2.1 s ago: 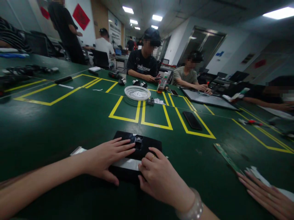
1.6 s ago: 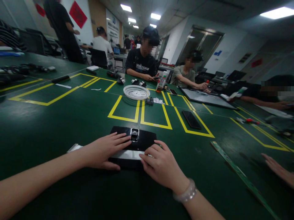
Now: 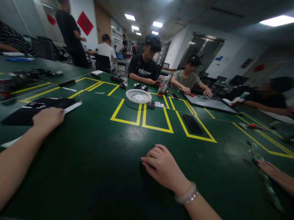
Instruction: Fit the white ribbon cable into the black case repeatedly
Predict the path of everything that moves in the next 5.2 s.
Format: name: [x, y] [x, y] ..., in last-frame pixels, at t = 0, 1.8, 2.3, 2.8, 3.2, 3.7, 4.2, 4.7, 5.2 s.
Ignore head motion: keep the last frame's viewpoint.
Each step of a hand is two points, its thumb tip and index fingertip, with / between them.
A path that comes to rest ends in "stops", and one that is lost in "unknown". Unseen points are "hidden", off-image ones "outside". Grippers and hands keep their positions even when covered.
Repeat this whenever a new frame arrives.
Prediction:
black plastic case: [40, 111] [37, 110] [60, 110] [73, 110] [139, 142] [138, 146] [137, 148] [138, 148] [127, 130]
white ribbon cable: [50, 119] [117, 151] [118, 153] [110, 161] [117, 164] [124, 154] [126, 152] [125, 152] [118, 136]
right hand: [146, 163]/[140, 161] [147, 163]/[142, 152] [146, 165]/[142, 155] [147, 164]/[140, 155] [149, 164]/[141, 155] [153, 156]/[147, 153] [149, 161]/[144, 156] [149, 157]/[145, 150] [150, 157]/[144, 150]

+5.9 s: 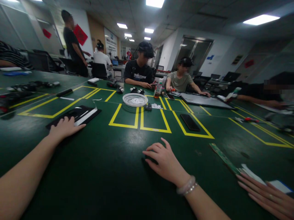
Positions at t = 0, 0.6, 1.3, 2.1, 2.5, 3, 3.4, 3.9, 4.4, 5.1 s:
black plastic case: [76, 118] [65, 118] [65, 119] [83, 121] [89, 121] [133, 152] [133, 154] [133, 153] [134, 152] [117, 130]
white ribbon cable: [78, 122] [77, 121] [125, 156] [109, 165] [107, 167] [116, 163] [120, 161] [122, 160] [124, 160] [113, 136]
left hand: [85, 123]/[74, 118] [79, 122]/[74, 122] [121, 160]/[126, 152] unknown
right hand: [148, 159]/[142, 154] [148, 161]/[142, 155] [148, 162]/[146, 160] [146, 167]/[138, 163] [145, 165]/[137, 162] [149, 163]/[142, 160] [148, 165]/[144, 161] [146, 163]/[143, 162] [147, 161]/[144, 161] [147, 160]/[144, 158]

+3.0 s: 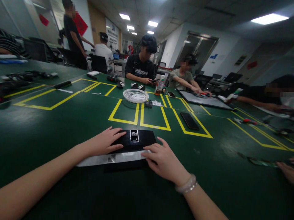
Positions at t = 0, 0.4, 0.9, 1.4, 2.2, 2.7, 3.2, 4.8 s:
black plastic case: [132, 149] [133, 150] [132, 149] [133, 149] [117, 126] [57, 113] [46, 114] hidden
white ribbon cable: [115, 158] [119, 156] [121, 155] [123, 156] [112, 131] [66, 114] [63, 116] [109, 156]
left hand: [123, 147]/[126, 133] [122, 155]/[125, 132] [121, 156]/[126, 132] [121, 174]/[134, 142] [114, 138]/[115, 121] [89, 117]/[85, 110] [72, 115]/[69, 116] unknown

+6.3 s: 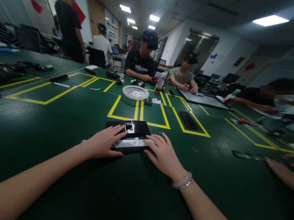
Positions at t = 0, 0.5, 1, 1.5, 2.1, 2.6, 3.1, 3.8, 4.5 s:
black plastic case: [128, 136] [97, 111] [28, 109] [29, 109] [29, 109] [27, 109] [64, 119] [131, 136] [130, 135]
white ribbon cable: [122, 144] [93, 118] [43, 108] [73, 115] [122, 156] [116, 153] [112, 155] [127, 149] [122, 139]
left hand: [122, 155]/[128, 132] [98, 120]/[94, 108] [57, 108]/[40, 108] [80, 109]/[80, 108] [119, 145]/[115, 142] [63, 108]/[58, 118] unknown
right hand: [147, 150]/[143, 142] [147, 152]/[142, 145] [147, 153]/[142, 147] [147, 153]/[141, 144] [149, 155]/[146, 156] [144, 161]/[145, 157] [141, 162]/[138, 158] [146, 151]/[140, 143] [143, 153]/[140, 142]

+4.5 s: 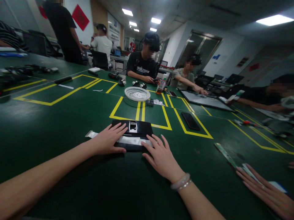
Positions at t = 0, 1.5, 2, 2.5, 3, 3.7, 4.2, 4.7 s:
black plastic case: [131, 135] [123, 126] [86, 110] [49, 107] [49, 108] [49, 108] [48, 107] [90, 110]
white ribbon cable: [123, 140] [114, 131] [82, 116] [53, 112] [66, 113] [114, 159] [111, 162] [112, 163]
left hand: [126, 151]/[128, 129] [120, 139]/[119, 122] [90, 116]/[81, 108] [65, 111]/[54, 112] [78, 111]/[78, 108] [96, 111]/[89, 119] [64, 108]/[46, 108] [95, 118]/[91, 111]
right hand: [144, 153]/[142, 142] [153, 145]/[148, 139] [152, 146]/[147, 141] [152, 148]/[147, 142] [151, 148]/[146, 141] [152, 154]/[141, 150] [151, 155]/[140, 150] [142, 165]/[139, 152]

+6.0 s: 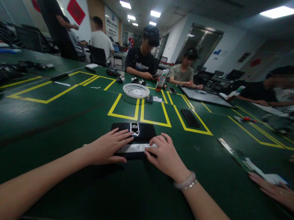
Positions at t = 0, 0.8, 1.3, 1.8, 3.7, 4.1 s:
black plastic case: [134, 141] [123, 124] [76, 106] [32, 109] [48, 108] [116, 122]
white ribbon cable: [124, 149] [116, 131] [78, 111] [50, 107] [108, 156] [107, 158]
left hand: [125, 160]/[134, 139] [118, 138]/[123, 125] [84, 112]/[81, 108] [61, 108]/[52, 109] [63, 107]/[50, 105] [111, 128]/[109, 116]
right hand: [147, 151]/[145, 152] [148, 149]/[145, 149] [148, 150]/[145, 151] [147, 151]/[144, 151] [144, 162]/[136, 149] [143, 164]/[133, 151]

